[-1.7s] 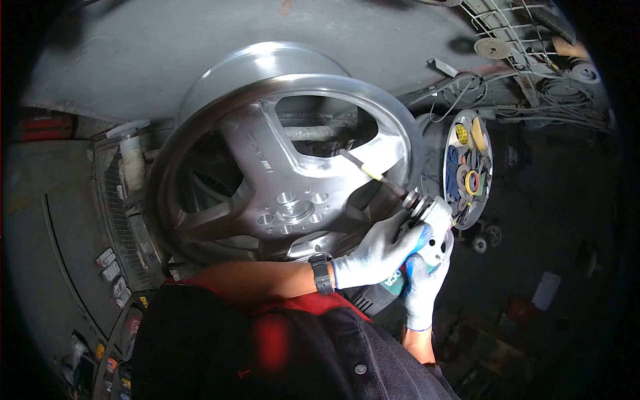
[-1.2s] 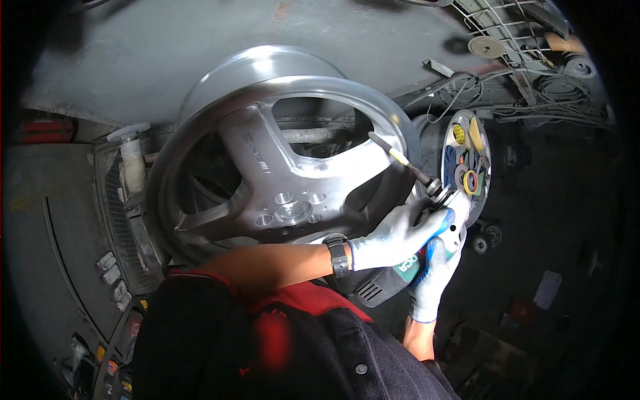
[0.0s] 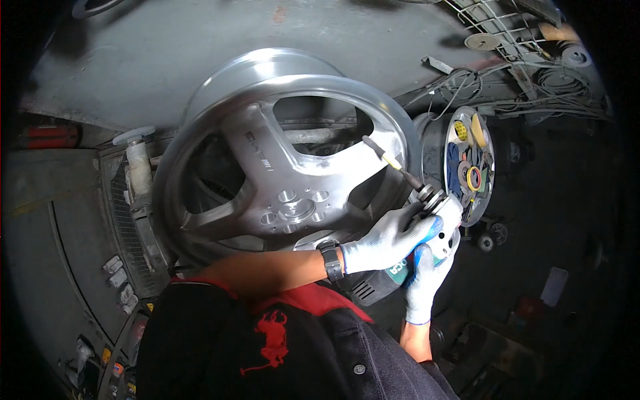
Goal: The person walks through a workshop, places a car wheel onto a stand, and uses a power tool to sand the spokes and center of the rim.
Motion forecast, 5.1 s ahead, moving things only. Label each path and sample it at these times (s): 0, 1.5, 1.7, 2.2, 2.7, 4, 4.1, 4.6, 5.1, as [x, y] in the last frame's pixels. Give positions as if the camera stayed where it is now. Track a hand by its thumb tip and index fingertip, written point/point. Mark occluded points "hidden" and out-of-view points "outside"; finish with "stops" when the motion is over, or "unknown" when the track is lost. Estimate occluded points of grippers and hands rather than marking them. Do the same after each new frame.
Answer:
angle grinder with sanding spindle: [430, 230] [411, 242] [433, 233] [414, 244] [435, 234] [428, 236] [428, 236] [445, 224] [457, 211]
left hand: [430, 223]/[433, 215] [412, 235]/[415, 223] [434, 227]/[437, 220] [419, 241]/[419, 231] [441, 229]/[431, 222] [429, 230]/[434, 219] [428, 233]/[432, 220] [447, 216]/[449, 208] [458, 201]/[454, 202]
right hand: [418, 246]/[447, 215] [394, 259]/[427, 224] [422, 248]/[447, 218] [402, 260]/[430, 227] [429, 246]/[444, 219] [416, 253]/[446, 219] [417, 253]/[445, 219] [438, 236]/[456, 205] [451, 223]/[462, 195]

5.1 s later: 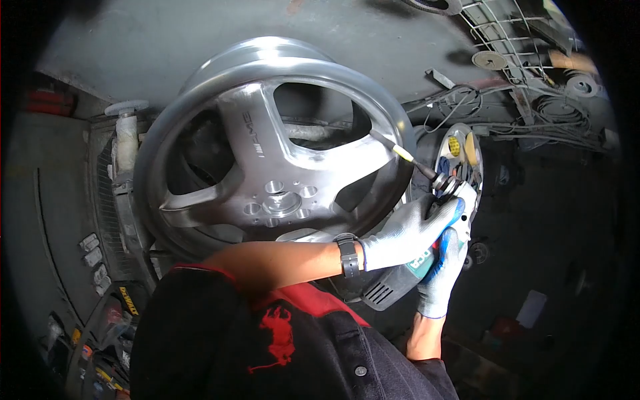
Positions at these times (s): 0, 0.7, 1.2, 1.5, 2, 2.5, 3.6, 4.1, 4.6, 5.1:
angle grinder with sanding spindle: [448, 220] [449, 215] [444, 220] [433, 228] [433, 231] [404, 238] [431, 235] [425, 237] [413, 240] [433, 232]
left hand: [451, 210]/[446, 212] [450, 208]/[444, 211] [446, 210]/[441, 209] [433, 221]/[432, 214] [434, 221]/[435, 214] [407, 240]/[406, 219] [430, 227]/[433, 216] [423, 234]/[428, 220] [419, 233]/[424, 220] [434, 223]/[437, 214]
right hand: [442, 231]/[454, 205] [445, 227]/[452, 204] [438, 235]/[451, 209] [422, 246]/[441, 215] [419, 245]/[445, 217] [389, 256]/[420, 220] [414, 250]/[446, 224] [405, 255]/[442, 227] [398, 259]/[435, 229] [419, 247]/[448, 219]

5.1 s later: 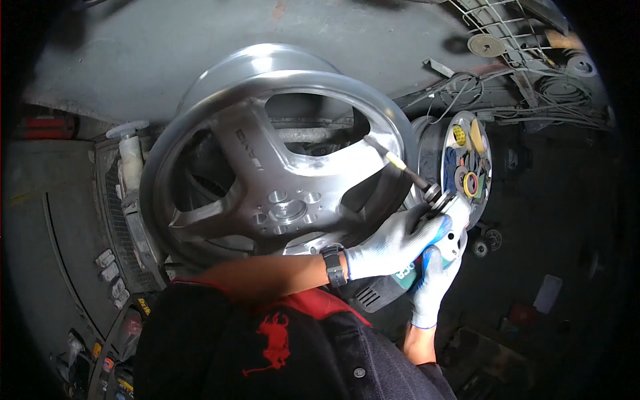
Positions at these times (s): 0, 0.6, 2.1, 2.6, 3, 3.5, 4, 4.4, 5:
angle grinder with sanding spindle: [439, 230] [431, 235] [412, 246] [422, 241] [407, 253] [376, 276] [449, 295] [396, 275] [438, 226]
left hand: [439, 222]/[443, 211] [434, 229]/[438, 215] [414, 242]/[422, 228] [427, 235]/[426, 222] [409, 248]/[416, 235] [373, 280]/[388, 255] [342, 275]/[353, 255] [392, 310]/[403, 253] [436, 267]/[449, 229]
right hand: [426, 247]/[454, 215] [420, 253]/[451, 219] [394, 264]/[435, 231] [409, 257]/[438, 226] [386, 268]/[426, 238] [336, 296]/[386, 257] [408, 303]/[465, 285] [371, 297]/[411, 245] [407, 253]/[448, 204]

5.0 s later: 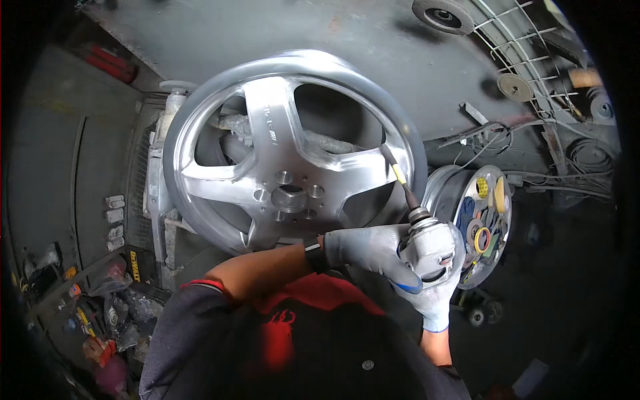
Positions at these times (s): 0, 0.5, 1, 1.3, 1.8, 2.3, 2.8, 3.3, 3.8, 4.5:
angle grinder with sanding spindle: [429, 248] [402, 251] [371, 252] [393, 252] [341, 254] [340, 256] [306, 250] [314, 252] [321, 252] [334, 257]
left hand: [414, 286]/[441, 255] [380, 286]/[412, 266] [356, 288]/[387, 263] [363, 290]/[404, 265] [310, 291]/[360, 261] [302, 287]/[359, 269] [267, 282]/[333, 247] [270, 278]/[326, 267] [283, 281]/[330, 261] [301, 285]/[345, 266]
right hand: [391, 271]/[444, 229] [371, 278]/[425, 234] [349, 272]/[376, 232] [360, 268]/[394, 231] [317, 271]/[347, 227] [313, 271]/[346, 237] [283, 267]/[320, 231] [283, 273]/[330, 237] [290, 266]/[337, 236] [293, 288]/[357, 243]

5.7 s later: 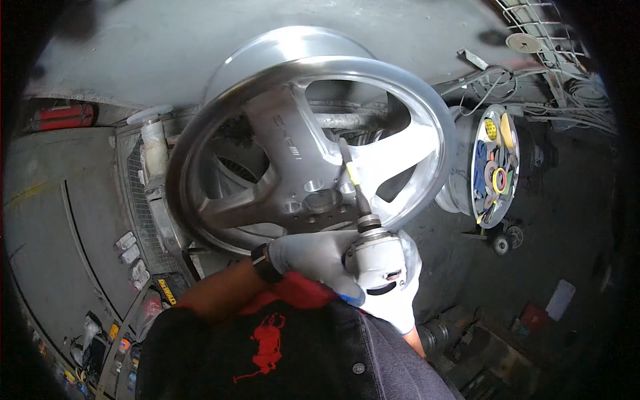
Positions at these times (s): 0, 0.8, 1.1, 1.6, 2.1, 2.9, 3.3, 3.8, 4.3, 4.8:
angle grinder with sanding spindle: [377, 258] [402, 257] [390, 260] [367, 264] [356, 265] [355, 270] [352, 269] [363, 266] [337, 267] [327, 260]
left hand: [357, 301]/[392, 267] [382, 293]/[409, 265] [371, 300]/[403, 273] [349, 305]/[383, 264] [335, 305]/[374, 258] [337, 309]/[375, 269] [332, 305]/[375, 259] [353, 260]/[374, 239] [344, 276]/[357, 249] [293, 244]/[338, 232]
right hand: [347, 285]/[390, 234] [368, 278]/[411, 237] [362, 279]/[404, 238] [340, 282]/[373, 243] [332, 287]/[363, 240] [331, 287]/[360, 246] [337, 280]/[362, 247] [359, 284]/[372, 258] [350, 276]/[338, 263] [343, 271]/[332, 254]

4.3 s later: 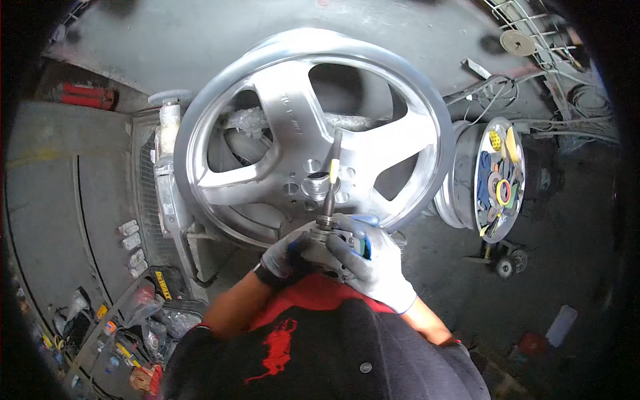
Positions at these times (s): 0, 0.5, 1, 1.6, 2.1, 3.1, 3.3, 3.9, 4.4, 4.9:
angle grinder with sanding spindle: [328, 247] [319, 241] [326, 241] [318, 242] [335, 251] [344, 253] [347, 252] [327, 252] [327, 248] [343, 253]
left hand: [335, 256]/[350, 232] [286, 220]/[334, 220] [284, 213]/[341, 217] [275, 213]/[328, 206] [289, 226]/[343, 219] [307, 245]/[341, 225] [309, 240]/[344, 225] [290, 236]/[332, 223] [277, 230]/[333, 217] [306, 246]/[337, 223]
right hand: [341, 259]/[328, 238] [334, 251]/[323, 229] [347, 252]/[321, 242] [346, 251]/[319, 241] [346, 271]/[337, 241] [349, 279]/[358, 229] [351, 277]/[355, 231] [339, 276]/[330, 239] [337, 270]/[328, 233] [351, 278]/[357, 225]

